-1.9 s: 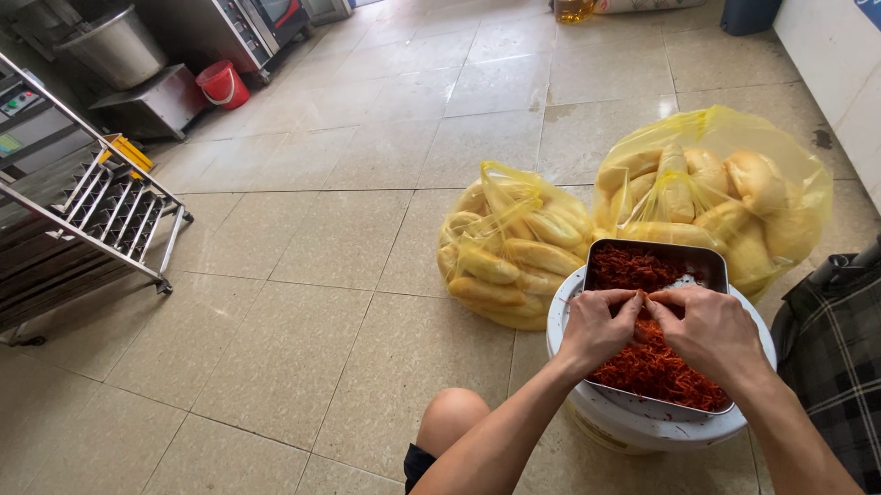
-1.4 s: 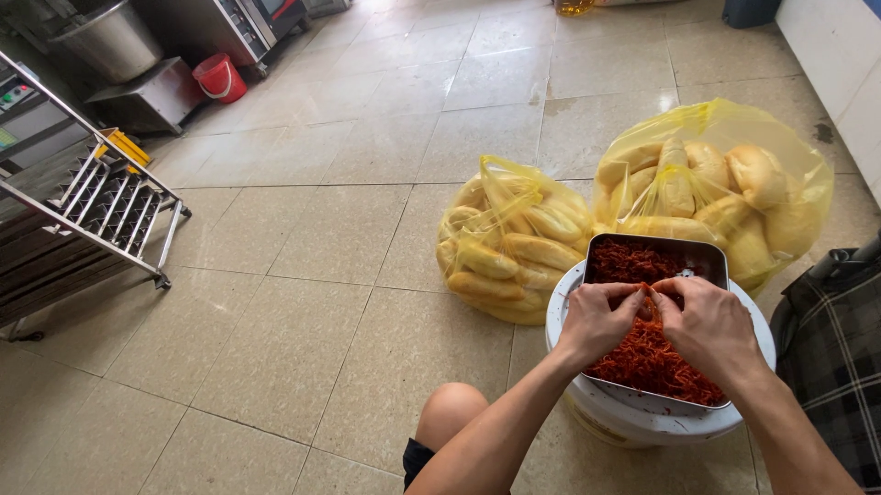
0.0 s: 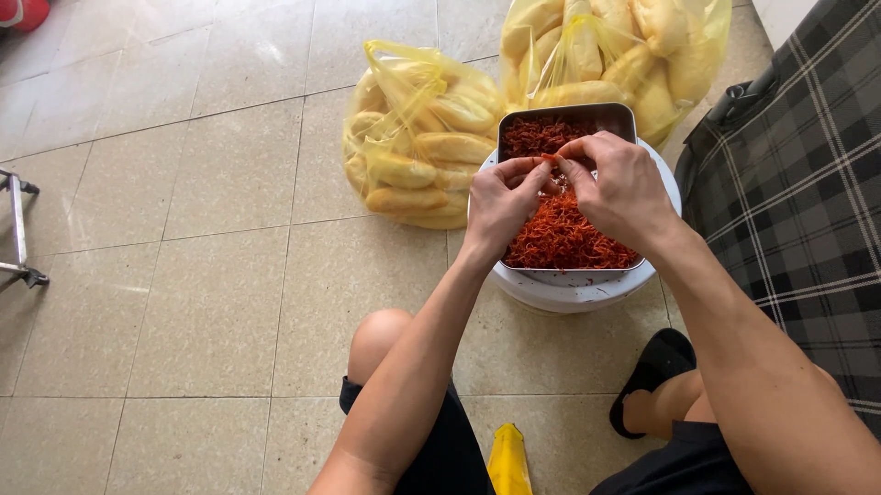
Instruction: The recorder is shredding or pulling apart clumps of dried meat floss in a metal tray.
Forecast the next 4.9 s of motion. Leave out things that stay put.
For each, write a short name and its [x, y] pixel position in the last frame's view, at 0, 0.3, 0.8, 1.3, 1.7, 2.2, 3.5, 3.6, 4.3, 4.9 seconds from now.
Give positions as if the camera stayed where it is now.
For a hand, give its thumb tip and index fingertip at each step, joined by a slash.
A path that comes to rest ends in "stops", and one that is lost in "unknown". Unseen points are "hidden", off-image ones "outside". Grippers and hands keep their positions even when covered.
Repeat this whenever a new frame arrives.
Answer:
right hand: [565, 163]/[563, 159] [567, 164]/[567, 161] [590, 141]/[593, 139] [571, 162]/[572, 158] [572, 160]/[575, 156] [578, 150]/[577, 148] [574, 155]/[572, 151] [573, 156]/[572, 151] [568, 165]/[569, 160] [588, 137]/[593, 136]

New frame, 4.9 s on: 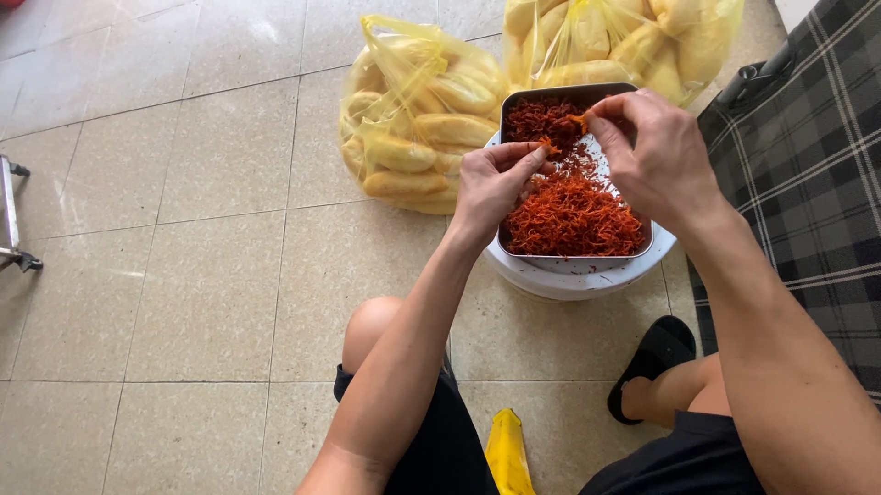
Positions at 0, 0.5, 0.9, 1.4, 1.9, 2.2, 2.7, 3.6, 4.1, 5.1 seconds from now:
small clump of red dried meat floss: [549, 146] [556, 148] [552, 149] [555, 147] [555, 145] [558, 140] [532, 163] [556, 150] [567, 146] [559, 151]
left hand: [541, 150]/[546, 147] [545, 153]/[552, 152] [526, 137]/[549, 152] [531, 137]/[550, 147] [536, 147]/[544, 141] [542, 147]/[553, 141] [492, 118]/[546, 123] [536, 152]/[547, 136] [545, 157]/[550, 129] [543, 152]/[555, 145]
right hand: [589, 120]/[593, 119] [578, 131]/[584, 131] [581, 154]/[575, 146] [579, 144]/[577, 137] [573, 147]/[574, 136] [570, 136]/[565, 133] [547, 167]/[552, 148] [588, 131]/[591, 123] [587, 128]/[593, 123] [573, 142]/[580, 141]

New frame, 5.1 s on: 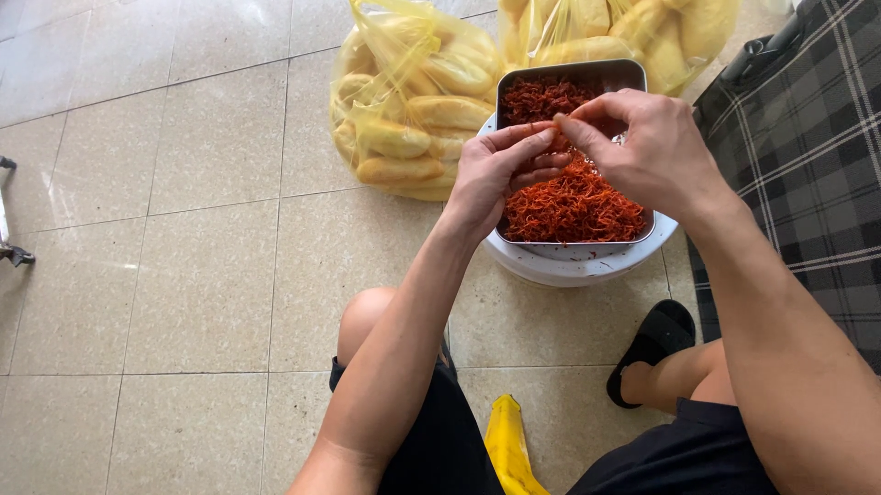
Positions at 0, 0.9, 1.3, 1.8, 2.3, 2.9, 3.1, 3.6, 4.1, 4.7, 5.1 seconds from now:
small clump of red dried meat floss: [557, 132] [567, 132] [570, 127] [569, 138] [545, 150] [564, 137] [563, 136] [560, 130] [547, 137] [554, 131] [565, 125]
left hand: [540, 133]/[553, 126] [527, 127]/[551, 128] [517, 122]/[555, 127] [547, 149]/[544, 130] [510, 106]/[552, 117] [550, 140]/[561, 136] [550, 140]/[563, 137] [538, 129]/[558, 134] [495, 104]/[549, 110] [534, 116]/[561, 112] [544, 133]/[559, 121]
right hand: [572, 121]/[579, 120] [582, 124]/[590, 120] [581, 119]/[585, 109] [583, 131]/[590, 118] [558, 154]/[558, 138] [576, 134]/[583, 132] [575, 133]/[580, 130] [582, 133]/[577, 116] [563, 144]/[561, 124] [561, 141]/[562, 130] [576, 122]/[577, 119]

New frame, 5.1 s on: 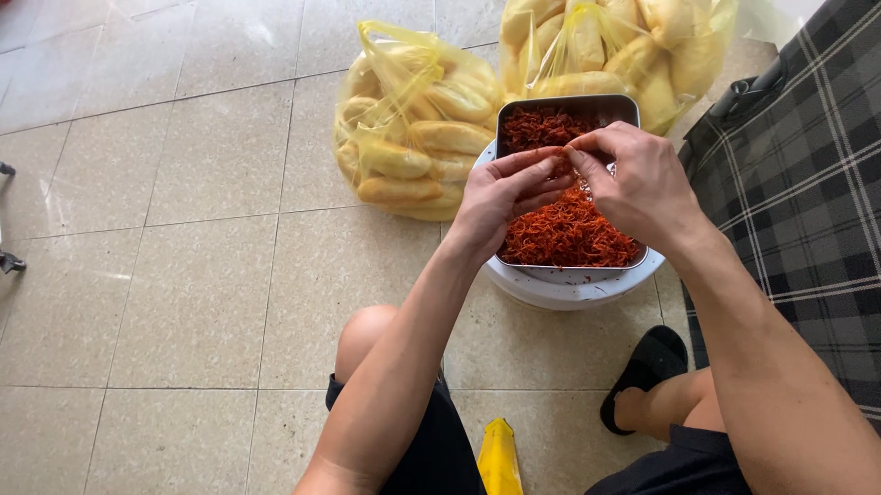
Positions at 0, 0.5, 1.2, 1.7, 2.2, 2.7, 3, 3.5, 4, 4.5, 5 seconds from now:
small clump of red dried meat floss: [564, 155] [563, 158] [559, 159] [548, 152] [559, 161] [545, 155] [570, 153] [566, 159] [551, 153] [568, 154] [556, 159]
left hand: [545, 161]/[559, 151] [548, 162]/[562, 151] [546, 165]/[560, 157] [529, 154]/[543, 146] [555, 167]/[566, 157] [528, 151]/[539, 146] [545, 154]/[550, 152] [553, 163]/[566, 159] [537, 154]/[549, 149] [532, 160]/[557, 146] [545, 161]/[555, 143]
right hand: [575, 153]/[576, 150] [568, 153]/[576, 148] [571, 145]/[575, 143] [590, 128]/[591, 130] [567, 152]/[573, 150] [586, 134]/[583, 141] [578, 137]/[576, 145] [570, 140]/[568, 152] [591, 127]/[584, 125] [582, 136]/[582, 132] [570, 159]/[572, 152]

